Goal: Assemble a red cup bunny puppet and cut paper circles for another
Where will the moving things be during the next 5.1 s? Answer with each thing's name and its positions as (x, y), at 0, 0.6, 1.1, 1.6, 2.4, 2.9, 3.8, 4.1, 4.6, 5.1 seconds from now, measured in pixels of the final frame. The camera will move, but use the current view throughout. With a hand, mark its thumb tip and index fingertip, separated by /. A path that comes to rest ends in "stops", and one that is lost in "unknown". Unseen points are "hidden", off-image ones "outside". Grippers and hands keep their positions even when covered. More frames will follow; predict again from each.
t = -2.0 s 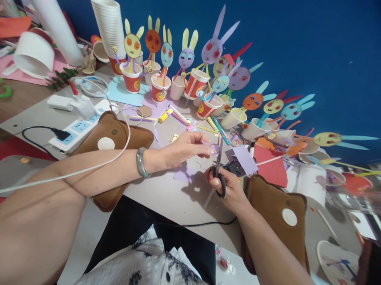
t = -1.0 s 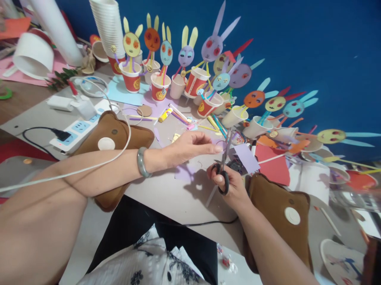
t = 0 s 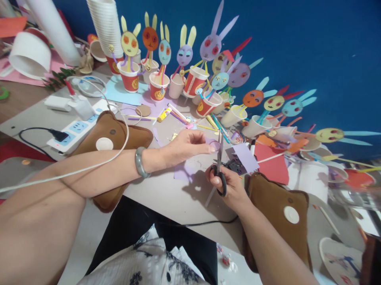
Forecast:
left hand: (226, 149)/(204, 149) (222, 148)/(202, 149) (221, 148)/(202, 148) (222, 147)/(201, 147) (218, 146)/(202, 146) (218, 145)/(202, 145) (218, 140)/(202, 142) (222, 142)/(205, 145) (229, 147)/(201, 148) (229, 150)/(199, 148)

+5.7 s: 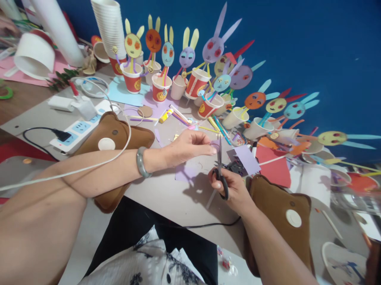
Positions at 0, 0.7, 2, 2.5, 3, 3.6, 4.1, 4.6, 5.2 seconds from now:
left hand: (231, 153)/(202, 150) (230, 151)/(202, 149) (224, 148)/(200, 148) (222, 148)/(202, 147) (232, 149)/(204, 149) (228, 154)/(203, 152) (222, 155)/(203, 153) stops

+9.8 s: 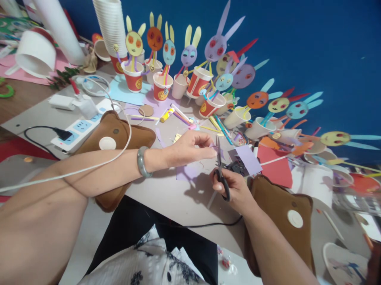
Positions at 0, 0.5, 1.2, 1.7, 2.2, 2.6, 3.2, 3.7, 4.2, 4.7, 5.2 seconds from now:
left hand: (218, 153)/(205, 153) (219, 153)/(203, 152) (228, 154)/(206, 152) (219, 153)/(206, 154) (220, 155)/(207, 155) (221, 155)/(206, 155) (219, 154)/(208, 154) (218, 153)/(208, 154) (219, 153)/(208, 154) (218, 154)/(208, 155) (220, 156)/(210, 157)

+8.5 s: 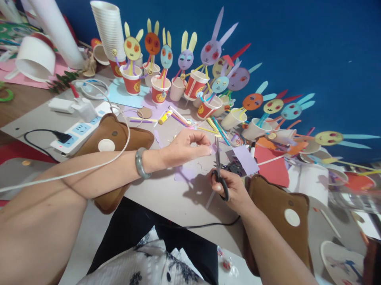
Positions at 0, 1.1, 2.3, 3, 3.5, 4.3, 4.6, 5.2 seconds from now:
black-handled scissors: (218, 165) (219, 165) (227, 169) (235, 165) (237, 164) (239, 165) (224, 170) (218, 168)
small purple paper piece: (213, 149) (213, 147) (208, 145) (214, 167) (214, 167) (215, 159) (214, 152) (215, 151)
left hand: (214, 151)/(204, 151) (217, 151)/(207, 150) (212, 145)/(204, 147) (211, 167)/(209, 170) (212, 163)/(209, 171) (220, 162)/(206, 159) (222, 154)/(208, 152) (220, 154)/(207, 150)
right hand: (212, 185)/(216, 188) (211, 184)/(216, 186) (221, 188)/(218, 186) (210, 169)/(215, 169) (212, 168)/(215, 170) (223, 167)/(223, 175) (215, 182)/(215, 179) (211, 184)/(212, 185)

